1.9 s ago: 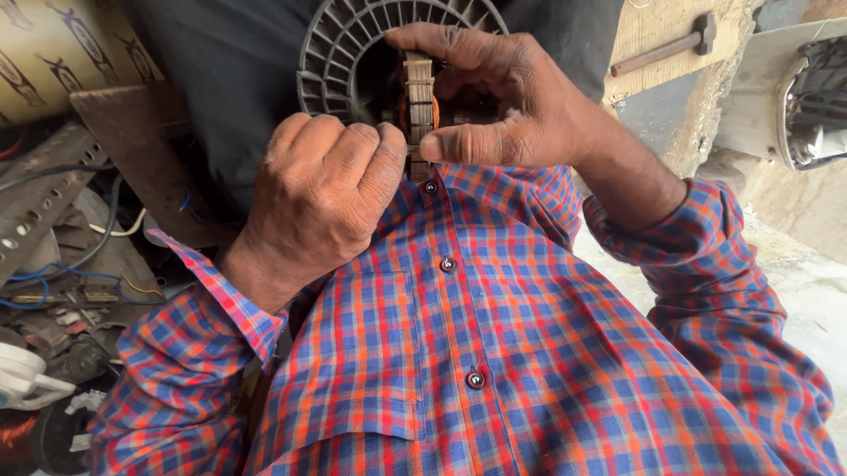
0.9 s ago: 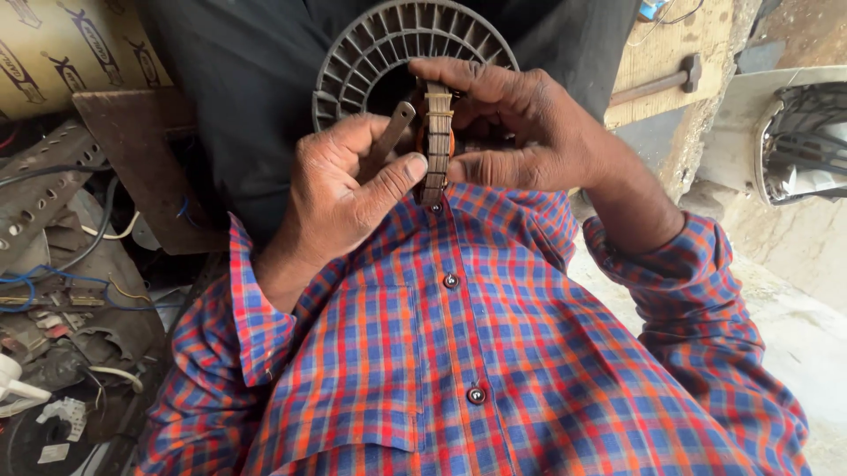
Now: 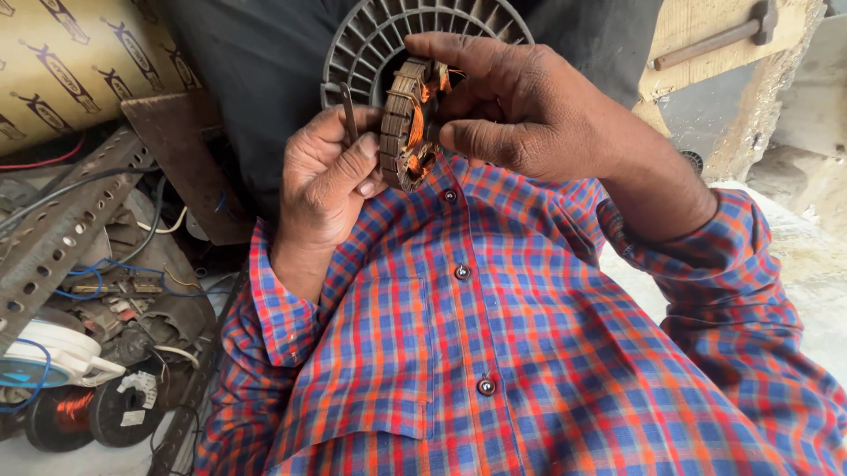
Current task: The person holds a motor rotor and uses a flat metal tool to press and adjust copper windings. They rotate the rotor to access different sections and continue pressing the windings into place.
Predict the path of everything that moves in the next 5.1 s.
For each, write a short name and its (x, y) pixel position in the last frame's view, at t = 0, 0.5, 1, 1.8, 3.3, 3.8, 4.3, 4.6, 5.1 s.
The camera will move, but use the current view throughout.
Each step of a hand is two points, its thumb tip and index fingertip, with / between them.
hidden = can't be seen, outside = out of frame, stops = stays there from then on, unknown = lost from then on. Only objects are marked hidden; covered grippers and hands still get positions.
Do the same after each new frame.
motor rotor with copper windings: (409, 124) (454, 120) (456, 123) (450, 128) (450, 130) (447, 133) (444, 129) (443, 125) (444, 121)
flat metal tool: (349, 115) (394, 152) (444, 149) (446, 155) (433, 143) (446, 160) hidden hidden hidden
left hand: (372, 139)/(387, 125) (430, 165)/(426, 143) (441, 150)/(430, 131) (429, 151)/(421, 147) (428, 147)/(424, 130) (426, 141)/(422, 147) (412, 139)/(417, 125) (406, 138)/(410, 124) (409, 135)/(400, 138)
right hand: (451, 138)/(415, 38) (465, 153)/(440, 40) (469, 164)/(447, 37) (471, 160)/(446, 56) (473, 155)/(439, 51) (469, 157)/(438, 55) (465, 164)/(441, 53) (459, 154)/(439, 52) (468, 144)/(434, 44)

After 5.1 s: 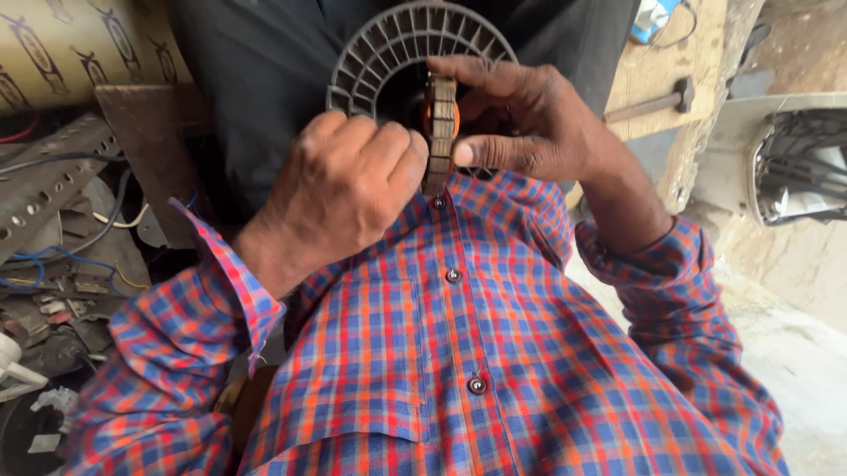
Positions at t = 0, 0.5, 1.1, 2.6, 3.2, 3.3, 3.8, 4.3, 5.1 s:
flat metal tool: hidden (423, 136) (421, 140) (431, 179) (405, 136) (412, 140) (410, 141) (419, 135) (395, 116)
left hand: (410, 140)/(400, 143) (432, 154)/(431, 151) (418, 144)/(417, 139) (410, 156)/(410, 146) (419, 148)/(413, 145) (432, 152)/(424, 151) (423, 153)/(424, 145) (418, 140)/(418, 142) (420, 126)/(409, 117)
right hand: (462, 155)/(437, 62) (472, 165)/(446, 66) (466, 162)/(440, 61) (455, 176)/(435, 70) (468, 170)/(434, 65) (464, 170)/(434, 64) (449, 179)/(446, 63) (460, 179)/(438, 65) (483, 132)/(486, 109)

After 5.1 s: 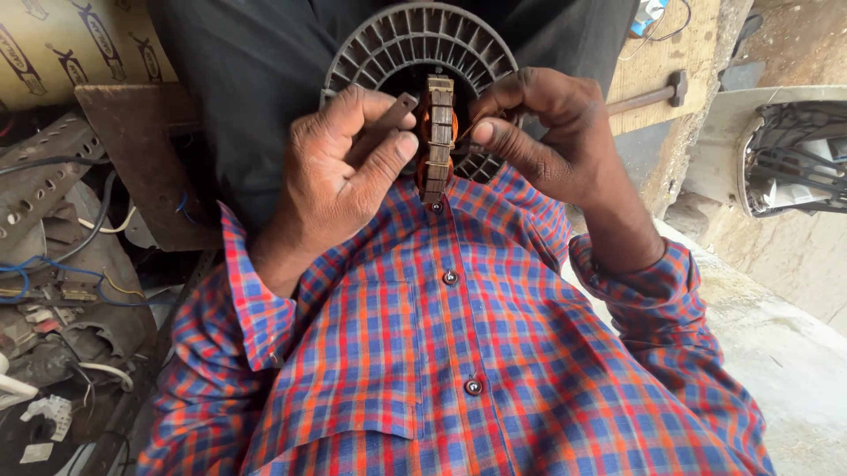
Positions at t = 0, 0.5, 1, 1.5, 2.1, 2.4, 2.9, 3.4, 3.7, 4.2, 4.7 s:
flat metal tool: (389, 122) (399, 129) (409, 137) (418, 145) (426, 155) (429, 160) (361, 115) (406, 140) (405, 143) (405, 118) (433, 165)
left hand: (414, 131)/(403, 122) (455, 190)/(439, 131) (451, 191)/(436, 136) (408, 153)/(409, 129) (410, 140)/(412, 147) (406, 147)/(409, 139) (378, 136)/(371, 133) (430, 159)/(416, 159) (424, 160)/(416, 157) (406, 148)/(410, 145) (414, 157)/(401, 160)
right hand: (477, 136)/(480, 113) (470, 147)/(475, 133) (447, 127)/(456, 103) (460, 166)/(428, 61) (461, 173)/(426, 74) (454, 168)/(429, 72) (464, 167)/(425, 69) (458, 169)/(424, 69) (459, 171)/(429, 72) (458, 168)/(428, 72) (465, 150)/(427, 73)

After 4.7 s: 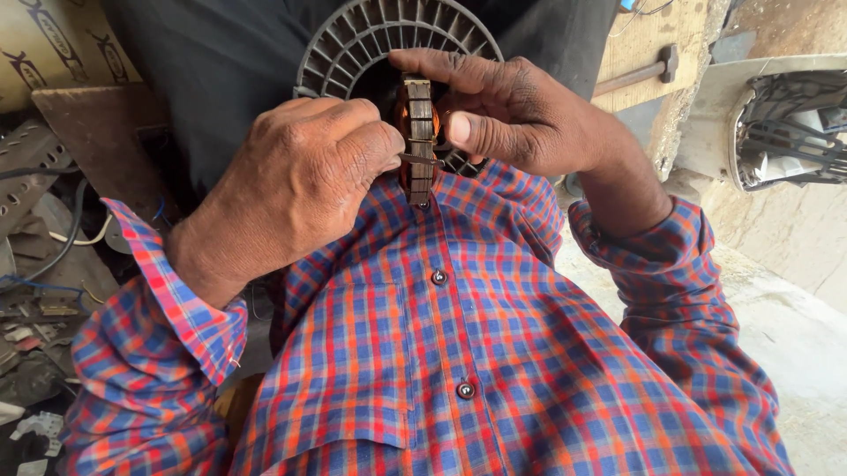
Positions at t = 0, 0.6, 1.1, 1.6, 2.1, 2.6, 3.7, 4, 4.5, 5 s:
flat metal tool: (416, 159) (413, 155) (393, 135) (397, 127) (390, 127) (385, 135) hidden hidden (389, 138) (433, 163)
left hand: (395, 151)/(381, 155) (377, 138)/(379, 146) (365, 144)/(368, 138) (422, 153)/(410, 150) (412, 155)/(405, 153) (404, 153)/(395, 156) (380, 151)/(382, 141) (384, 144)/(381, 141) (365, 137)/(363, 126) (388, 146)/(367, 165)
right hand: (448, 142)/(404, 60) (439, 154)/(402, 59) (456, 155)/(405, 60) (454, 161)/(405, 58) (450, 161)/(412, 67) (438, 161)/(410, 66) (451, 175)/(404, 70) (448, 166)/(401, 65) (445, 154)/(407, 64) (443, 155)/(405, 64)

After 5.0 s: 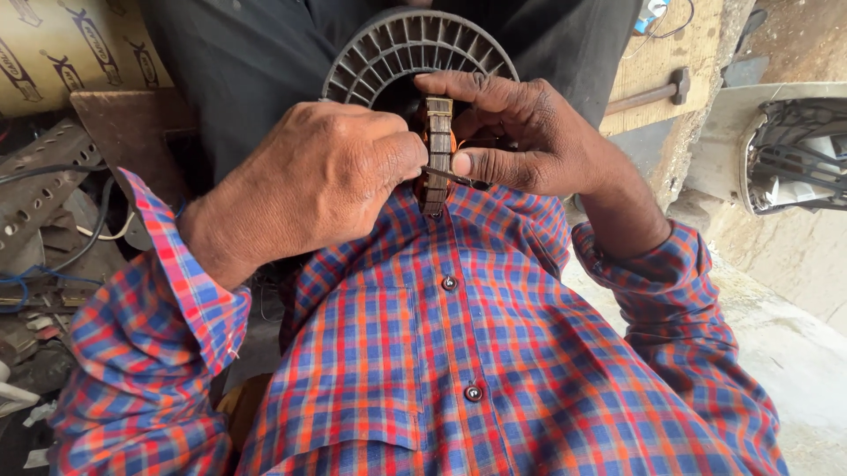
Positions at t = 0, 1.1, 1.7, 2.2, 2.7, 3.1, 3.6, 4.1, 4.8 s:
flat metal tool: (447, 175) (403, 136) (406, 145) (405, 157) (407, 157) (410, 151) (427, 176) (419, 160) (407, 139)
left hand: (405, 157)/(385, 174) (377, 152)/(384, 148) (426, 169)/(419, 166) (425, 167)/(420, 160) (421, 165)/(415, 160) (408, 157)/(403, 148) (391, 161)/(396, 174) (392, 164)/(390, 182) (414, 163)/(418, 150)
right hand: (457, 167)/(425, 82) (470, 176)/(425, 81) (465, 180)/(432, 86) (461, 183)/(432, 88) (451, 174)/(431, 90) (452, 175)/(422, 81) (478, 172)/(427, 91) (467, 172)/(424, 87) (462, 177)/(424, 80)

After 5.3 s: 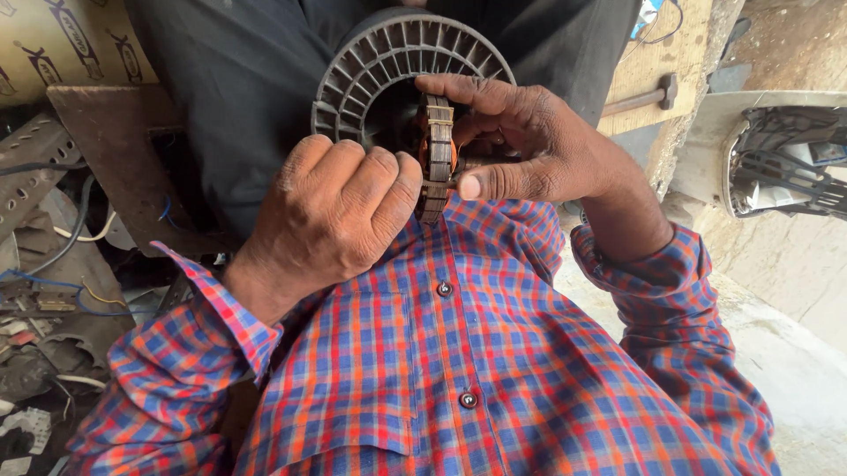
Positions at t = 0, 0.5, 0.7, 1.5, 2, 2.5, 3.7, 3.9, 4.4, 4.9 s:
flat metal tool: (434, 190) (429, 185) (426, 182) (437, 191) (429, 186) (403, 154) (445, 184) (434, 189) (410, 164) (380, 133)
left hand: (395, 160)/(397, 156) (397, 166)/(396, 165) (399, 168)/(397, 163) (401, 162)/(401, 155) (401, 169)/(406, 169) (413, 173)/(413, 169) (406, 178)/(411, 165) (400, 164)/(406, 158) (395, 169)/(385, 194) (363, 145)/(368, 145)
right hand: (466, 189)/(425, 83) (460, 182)/(421, 87) (468, 169)/(423, 86) (456, 181)/(416, 86) (465, 188)/(419, 91) (464, 188)/(423, 90) (458, 193)/(439, 88) (460, 188)/(438, 88) (457, 191)/(419, 91) (468, 170)/(424, 93)

